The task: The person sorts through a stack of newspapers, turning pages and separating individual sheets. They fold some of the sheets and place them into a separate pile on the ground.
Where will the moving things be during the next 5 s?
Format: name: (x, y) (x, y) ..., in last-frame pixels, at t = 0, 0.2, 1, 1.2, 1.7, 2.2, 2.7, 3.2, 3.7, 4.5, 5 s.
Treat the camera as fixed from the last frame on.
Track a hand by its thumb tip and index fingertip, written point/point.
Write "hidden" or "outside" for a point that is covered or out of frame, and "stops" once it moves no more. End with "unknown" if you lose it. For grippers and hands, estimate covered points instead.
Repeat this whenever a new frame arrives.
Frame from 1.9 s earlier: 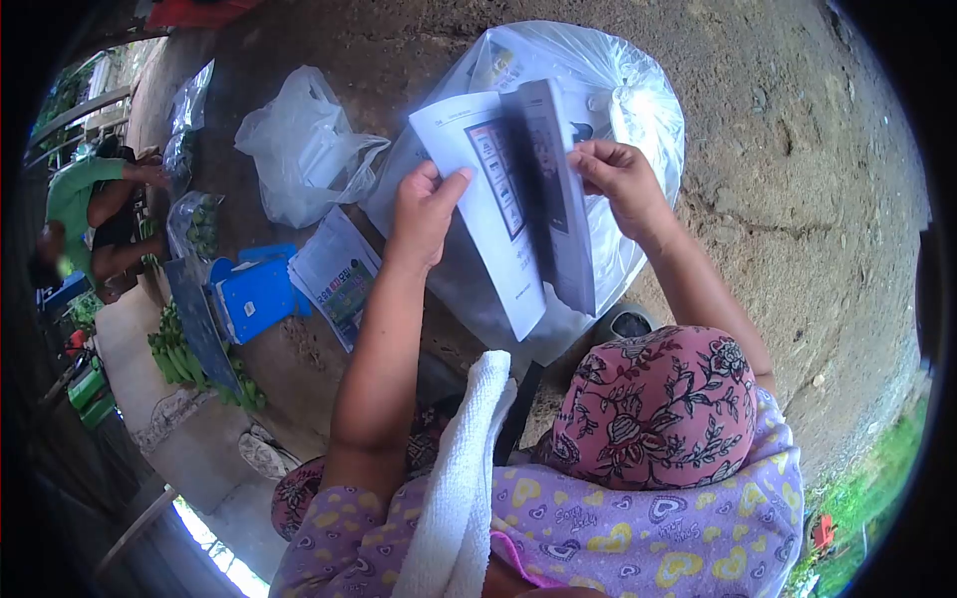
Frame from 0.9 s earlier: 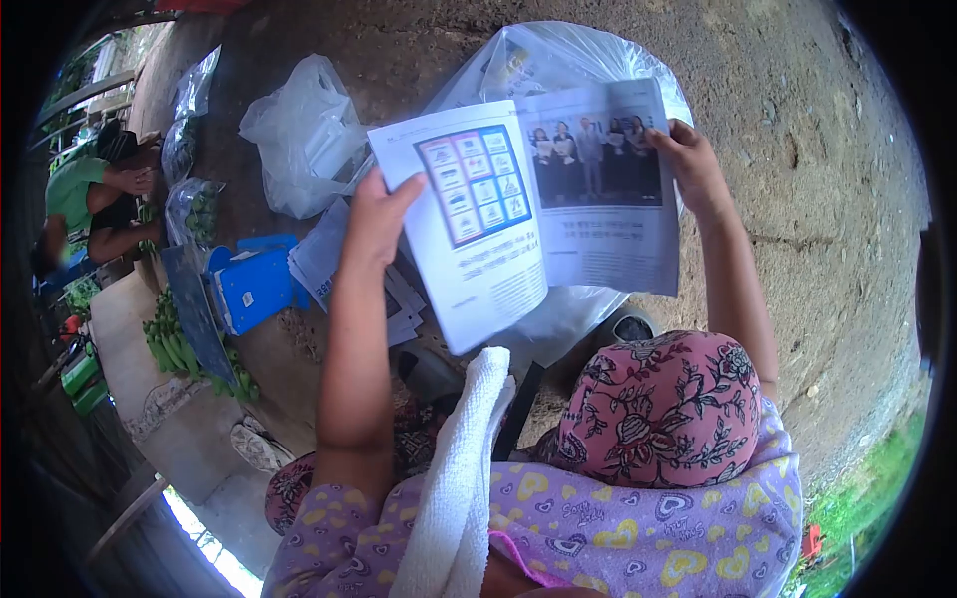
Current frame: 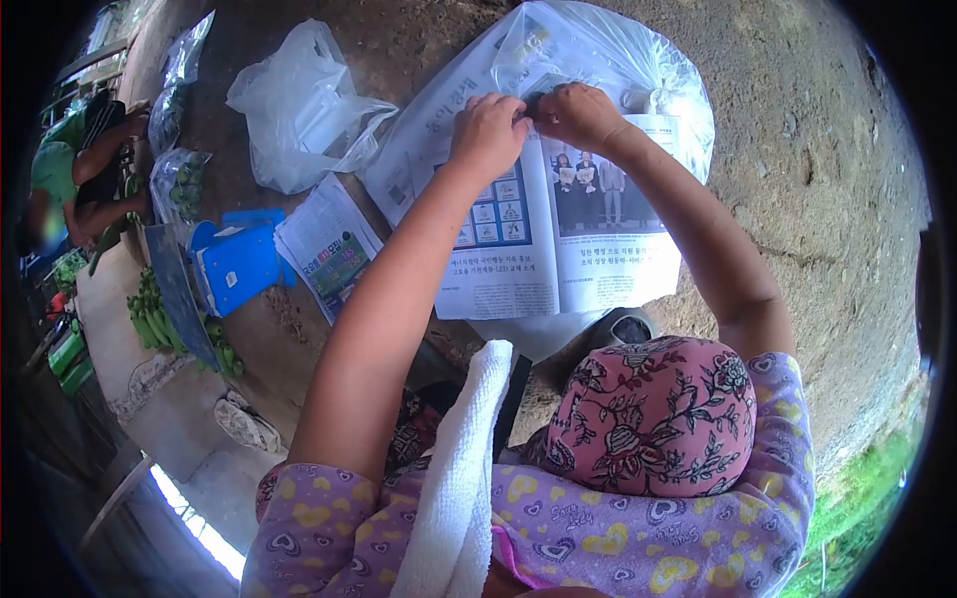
folded newspaper stack: (576, 217) (575, 220) (568, 213) (558, 212) (568, 207) (591, 192) (589, 207) (592, 223) (644, 264) (611, 130) (587, 144)
newspaper page with grid diagram: (493, 232) (496, 232) (486, 223) (479, 228) (474, 225) (458, 205) hidden hidden hidden (459, 212) (410, 215)
left hand: (524, 124)/(521, 110) (527, 136)/(518, 126) (532, 127)/(512, 137) (518, 119)/(504, 133) (495, 118)/(485, 121) (511, 158)/(514, 118) unknown
right hand: (542, 139)/(547, 110) (556, 136)/(557, 95) (522, 143)/(531, 133) (516, 140)/(529, 132) (617, 130)/(627, 126) (635, 97)/(638, 104) (645, 137)/(647, 144) (642, 208)/(638, 206) (680, 293)/(679, 291) (657, 105)/(654, 102) (639, 123)/(643, 91)

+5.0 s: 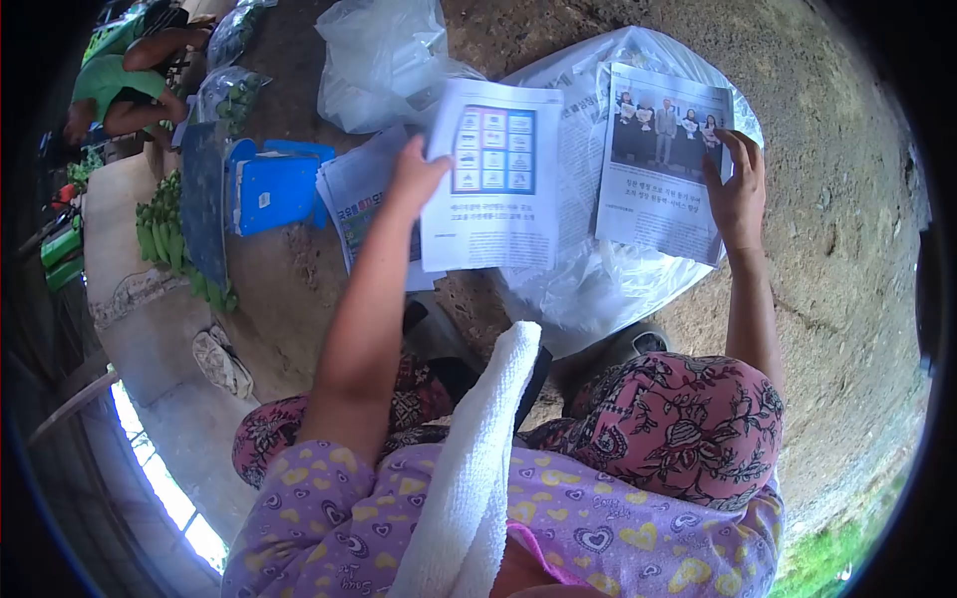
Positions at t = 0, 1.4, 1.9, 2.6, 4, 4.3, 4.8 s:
folded newspaper stack: (664, 161) (642, 168) (642, 161) (666, 173) (669, 110) stops
newspaper page with grid diagram: (490, 176) (386, 227) stops
newspaper sheet with building photo: hidden (635, 167) (632, 159) (632, 150) (674, 195) (667, 195) (683, 173)
newspaper sheet with colorful classroom photo: hidden hidden hidden (666, 173) (669, 110) stops
left hand: (448, 160)/(437, 149) (590, 200)/(583, 170) (680, 242)/(673, 219) (623, 151)/(627, 147) (679, 177)/(685, 144) (642, 183)/(654, 171) (663, 214)/(682, 176)
right hand: (712, 157)/(722, 131) (725, 223)/(718, 223) (704, 224)/(693, 227) (712, 218)/(721, 207) (676, 180)/(685, 150) (666, 183)/(663, 156) (672, 197)/(681, 159)

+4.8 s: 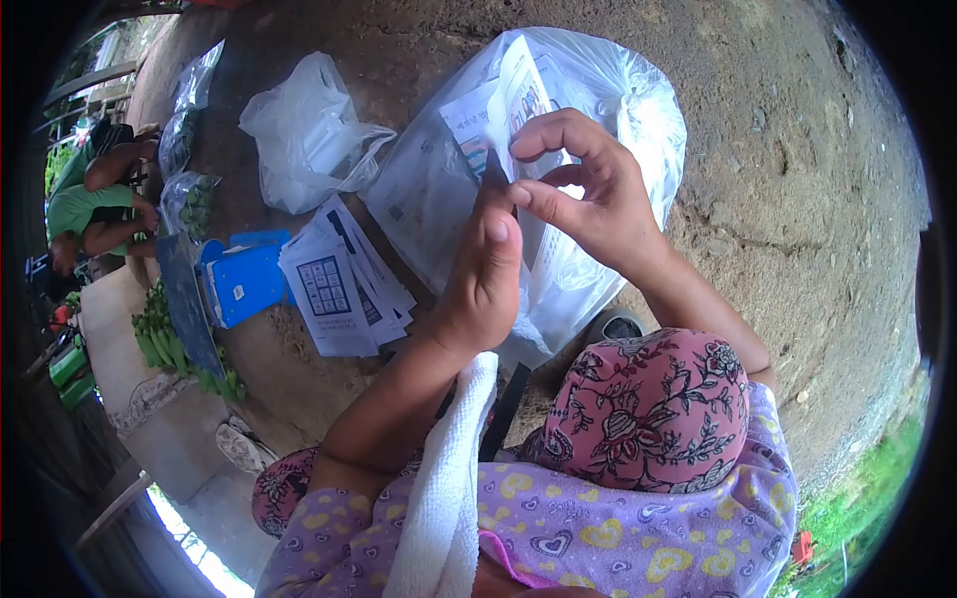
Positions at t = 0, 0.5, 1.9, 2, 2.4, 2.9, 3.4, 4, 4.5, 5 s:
newspaper sheet with building photo: (520, 164) (520, 156) (533, 144) (531, 144) (529, 142) (518, 164) (528, 237) (515, 244) (513, 246) (507, 256)
newspaper page with photo of men in suits: hidden hidden hidden hidden hidden hidden (624, 228) (593, 226) (576, 229) (566, 242)
left hand: (489, 216)/(535, 166) (523, 196)/(494, 131) (533, 203)/(492, 134) (531, 202)/(493, 132) (529, 199)/(492, 129) (532, 189)/(510, 122) (391, 173)/(401, 172) (413, 182)/(398, 159) (507, 168)/(500, 169) (497, 160)/(489, 178)
right hand: (515, 192)/(519, 152) (528, 177)/(514, 154) (538, 176)/(521, 155) (540, 176)/(522, 151) (541, 164)/(525, 151) (523, 170)/(517, 166) (677, 123)/(673, 128) (539, 152)/(535, 138) (517, 165)/(512, 152) (505, 173)/(507, 161)

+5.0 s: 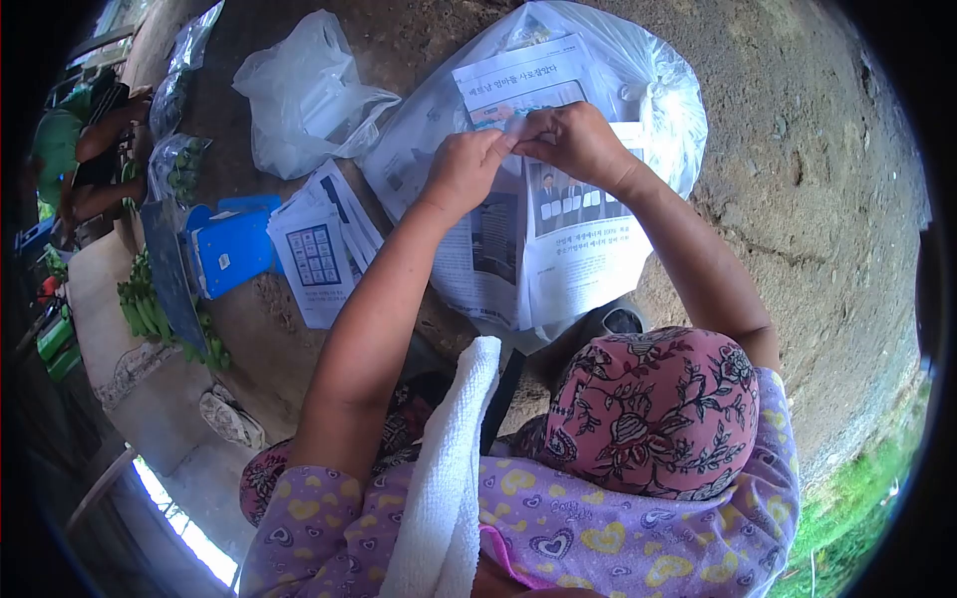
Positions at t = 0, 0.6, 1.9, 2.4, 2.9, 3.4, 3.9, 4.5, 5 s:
newspaper sheet with building photo: (516, 239) (510, 229) (516, 192) (486, 251) hidden hidden hidden hidden hidden
newspaper page with photo of men in suits: (583, 232) (594, 204) (758, 195) (520, 190) (363, 237) (346, 262) stops
newspaper sheet with colorful classroom photo: (520, 87) (520, 87) (520, 87) (520, 87) (520, 87) (520, 87) (520, 87) (520, 87) (538, 139)
left hand: (514, 136)/(502, 154) (482, 168)/(467, 154) (438, 161)/(435, 153) (437, 146)/(462, 145) (329, 214)/(330, 204) (344, 200)/(322, 181) (486, 182)/(477, 173) (492, 194)/(484, 179) (500, 195)/(492, 172)
right hand: (521, 150)/(524, 138) (643, 130)/(643, 130) (662, 82)/(660, 79) (552, 103)/(559, 98) (628, 102)/(628, 101) (598, 126)/(606, 119) (634, 162)/(634, 159) (631, 154)/(636, 147) (595, 52)/(594, 41)

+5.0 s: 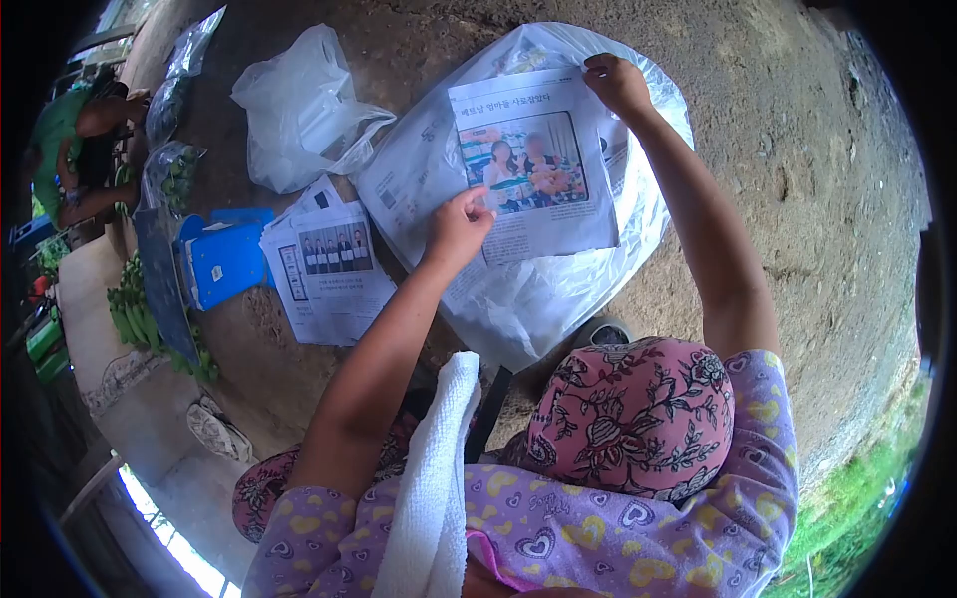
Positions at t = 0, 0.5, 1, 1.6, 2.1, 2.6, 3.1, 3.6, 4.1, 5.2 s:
newspaper sheet with colorful classroom photo: (532, 164) (534, 165) (537, 165) (539, 165) (541, 165) (536, 160) (490, 162) (496, 163) (512, 123) (521, 114)
left hand: (492, 215)/(484, 192) (493, 215)/(484, 192) (497, 215)/(487, 192) (497, 213)/(488, 192) (497, 211)/(489, 190) (469, 187)/(441, 161) (444, 132)/(445, 121) (458, 145)/(483, 122) (544, 206)/(503, 124) (524, 178)/(501, 117)
right hand: (587, 75)/(586, 63) (583, 72)/(582, 62) (587, 71)/(582, 61) (583, 75)/(586, 71) (581, 72)/(588, 69) (564, 58)/(563, 56) (624, 18)/(625, 8) (499, 169)/(496, 139) (523, 171)/(519, 142) (528, 155)/(522, 140)

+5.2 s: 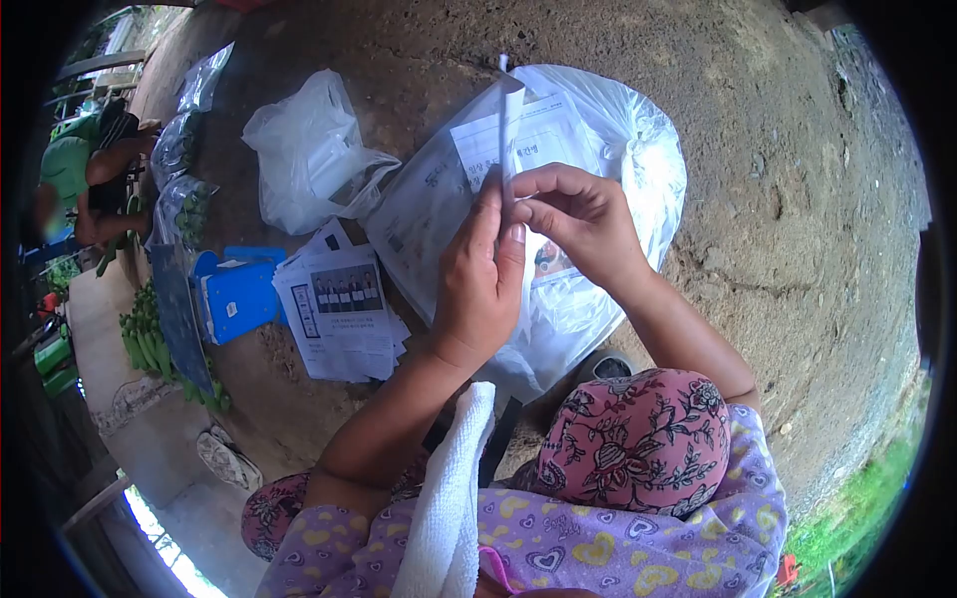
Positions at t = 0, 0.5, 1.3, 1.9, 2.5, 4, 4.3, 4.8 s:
newspaper sheet with colorful classroom photo: (510, 172) (536, 243) (526, 263) (545, 290) (543, 288) (533, 255) (533, 254) (535, 222)
left hand: (516, 230)/(493, 173) (509, 233)/(520, 228) (528, 222)/(524, 241) (536, 255)/(509, 267) (532, 264)/(491, 276) (512, 226)/(505, 217) (514, 228)/(506, 219) (509, 242)/(501, 233)
right hand: (519, 209)/(513, 194) (550, 173)/(561, 139) (531, 219)/(527, 188) (557, 242)/(546, 239) (546, 252)/(532, 250) (543, 236)/(532, 234) (545, 233)/(531, 238) (559, 188)/(553, 192)

